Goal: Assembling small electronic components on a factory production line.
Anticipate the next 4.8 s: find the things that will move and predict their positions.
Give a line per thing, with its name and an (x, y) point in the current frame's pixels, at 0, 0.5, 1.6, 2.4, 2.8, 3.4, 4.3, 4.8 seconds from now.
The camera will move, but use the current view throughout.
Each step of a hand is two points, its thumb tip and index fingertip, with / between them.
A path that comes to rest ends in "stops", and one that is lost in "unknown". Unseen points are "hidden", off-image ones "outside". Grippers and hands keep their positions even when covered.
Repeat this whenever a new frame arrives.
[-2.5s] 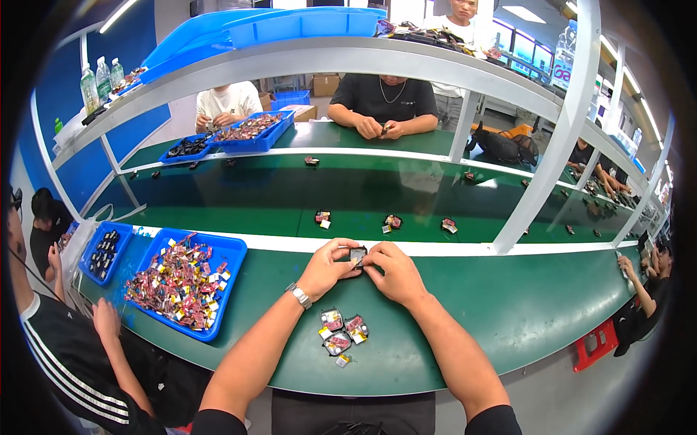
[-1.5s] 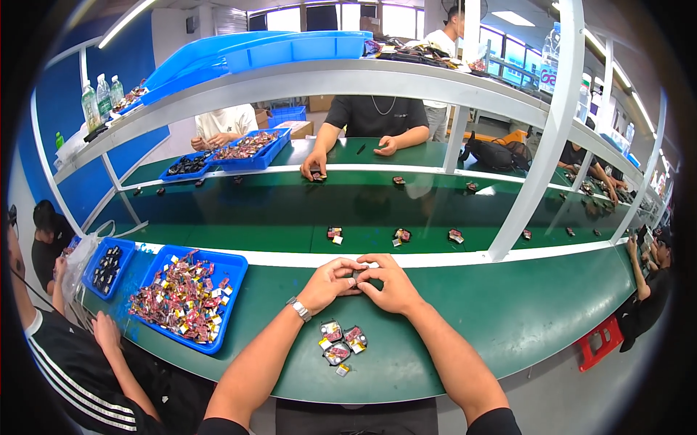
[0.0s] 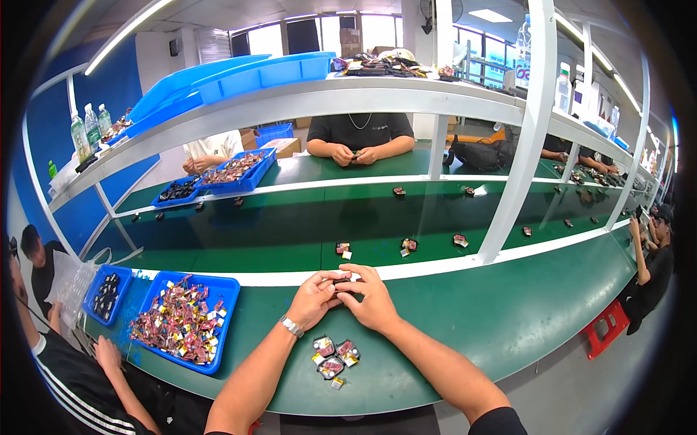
black casing with red circuit board and battery: (346, 283) (349, 281) (342, 287) (353, 290) (359, 290) (317, 254) (335, 253) (335, 253)
black casing with red circuit board and battery: (408, 247) (408, 247) (408, 247) (408, 247) (408, 247) (470, 235) (322, 282) (327, 277)
left hand: (334, 285)/(340, 276) (338, 283)/(341, 273) (339, 286)/(342, 277) (337, 287)/(338, 281) (329, 287)/(330, 280) (301, 247)/(303, 244) (332, 266)/(337, 263) (338, 270)/(343, 259)
right hand: (341, 295)/(338, 288) (346, 290)/(344, 281) (347, 290)/(348, 283) (344, 289)/(345, 279) (338, 288)/(341, 276) (433, 243)/(445, 237) (342, 287)/(339, 257) (352, 275)/(346, 265)

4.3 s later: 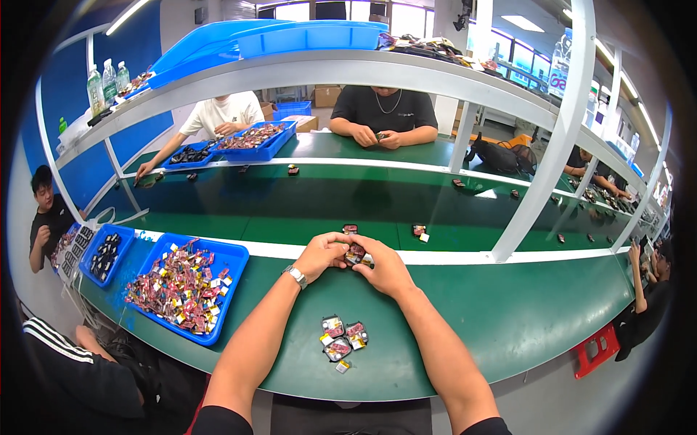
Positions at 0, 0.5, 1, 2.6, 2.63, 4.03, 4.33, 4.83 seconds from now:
left hand: (347, 244)/(353, 241) (354, 248)/(359, 238) stops
right hand: (356, 266)/(357, 235) (368, 255)/(363, 245) (370, 258)/(367, 250) (369, 261)/(368, 256) (369, 261)/(368, 256) (365, 261)/(361, 252) stops

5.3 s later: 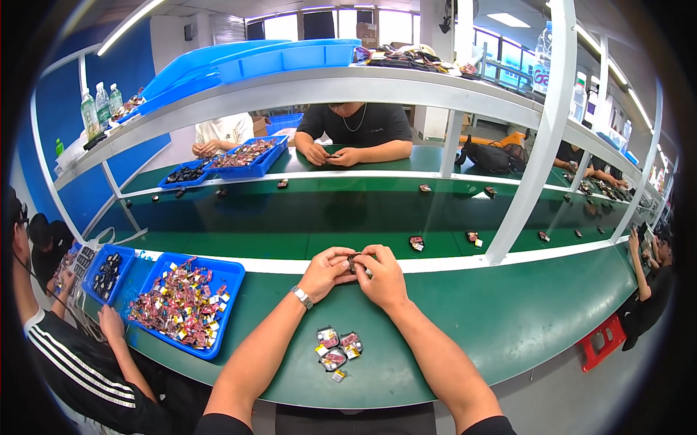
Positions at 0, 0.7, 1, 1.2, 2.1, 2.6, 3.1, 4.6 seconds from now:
black casing with red circuit board and battery: (416, 243) (416, 243) (416, 243) (416, 243) (416, 243) (416, 243) (463, 238) (345, 284)
black casing with red circuit board and battery: (356, 264) (365, 267) (407, 263) (441, 266) (432, 255) (413, 258) (347, 249) (347, 249)
black casing with red circuit board and battery: (474, 238) (474, 238) (474, 238) (474, 238) (484, 236) (515, 275) (381, 300) (381, 300)
left hand: (348, 261)/(353, 253) (348, 262)/(351, 255) (347, 263)/(350, 254) (346, 263)/(348, 255) (335, 267)/(336, 260) (335, 250)/(335, 244) (305, 251)/(304, 246) (347, 282)/(355, 271)
right hand: (360, 265)/(359, 259) (358, 265)/(357, 260) (357, 267)/(356, 260) (357, 269)/(358, 261) (485, 236)/(488, 236) (506, 275)/(516, 265) (434, 248)/(452, 235) (360, 285)/(362, 277)

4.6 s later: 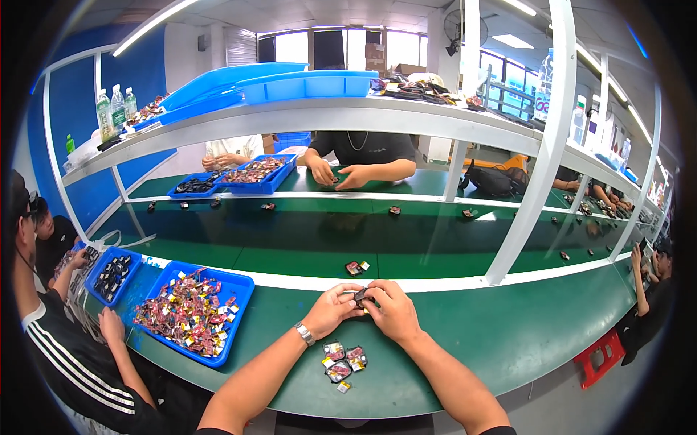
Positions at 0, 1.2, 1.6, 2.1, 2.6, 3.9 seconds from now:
black casing with red circuit board and battery: (362, 297) (454, 262) (459, 259) stops
black casing with red circuit board and battery: (386, 318) (386, 318) (384, 312) (366, 314) (364, 313) (368, 307)
left hand: (355, 299)/(363, 288) (336, 291)/(341, 288) (340, 297)/(345, 293) (362, 311)/(370, 300) stops
right hand: (368, 302)/(370, 295) (459, 257)/(465, 255) (377, 313)/(392, 295) (368, 323)/(368, 304) (374, 314)/(374, 311) (370, 311)/(370, 307)

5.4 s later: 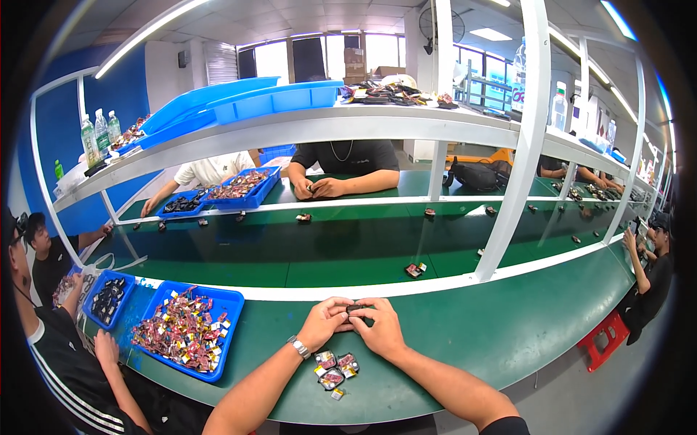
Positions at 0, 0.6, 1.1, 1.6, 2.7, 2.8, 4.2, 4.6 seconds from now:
black casing with red circuit board and battery: (355, 311) (354, 314) (352, 313) (353, 311) (348, 305) (352, 302) (416, 256) (416, 256)
black casing with red circuit board and battery: (347, 364) (347, 364) (347, 364) (347, 364) (347, 364) (347, 364) (352, 357) (359, 320)
right hand: (354, 319)/(354, 313) (354, 321)/(351, 313) (354, 321)/(351, 312) (356, 313)/(356, 307) (351, 312)/(353, 301) (355, 303)/(357, 294) (357, 351)/(355, 345) (367, 317)/(362, 310)

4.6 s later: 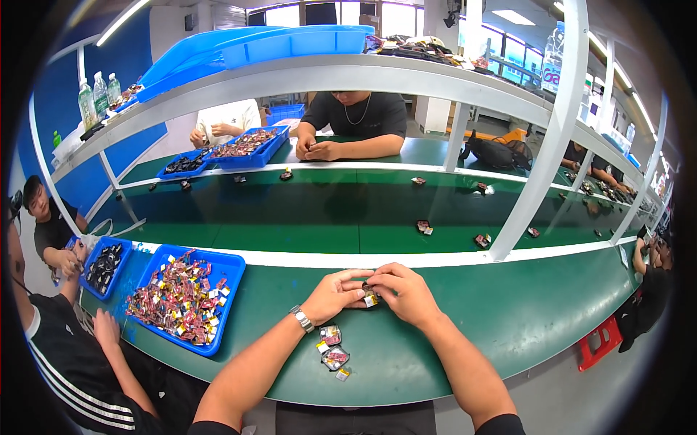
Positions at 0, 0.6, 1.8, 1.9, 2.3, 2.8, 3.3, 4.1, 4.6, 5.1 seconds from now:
black casing with red circuit board and battery: (370, 293) (368, 294) (363, 292) (369, 291) (357, 286) (365, 290) (362, 286) (360, 284) (359, 286) (354, 263)
left hand: (364, 292)/(372, 276) (359, 295)/(365, 278) (355, 290)/(363, 279) (361, 288)/(369, 278) (352, 285)/(355, 275) (354, 287)/(359, 277) (355, 283)/(361, 273) (355, 283)/(363, 274) (353, 285)/(360, 275) (347, 267)/(348, 254)
right hand: (378, 289)/(374, 281) (370, 297)/(371, 292) (365, 298)/(363, 291) (371, 297)/(369, 289) (359, 294)/(356, 287) (368, 294)/(366, 289) (366, 292)/(362, 284) (366, 288)/(366, 281) (365, 287)/(364, 280) (358, 272)/(359, 259)

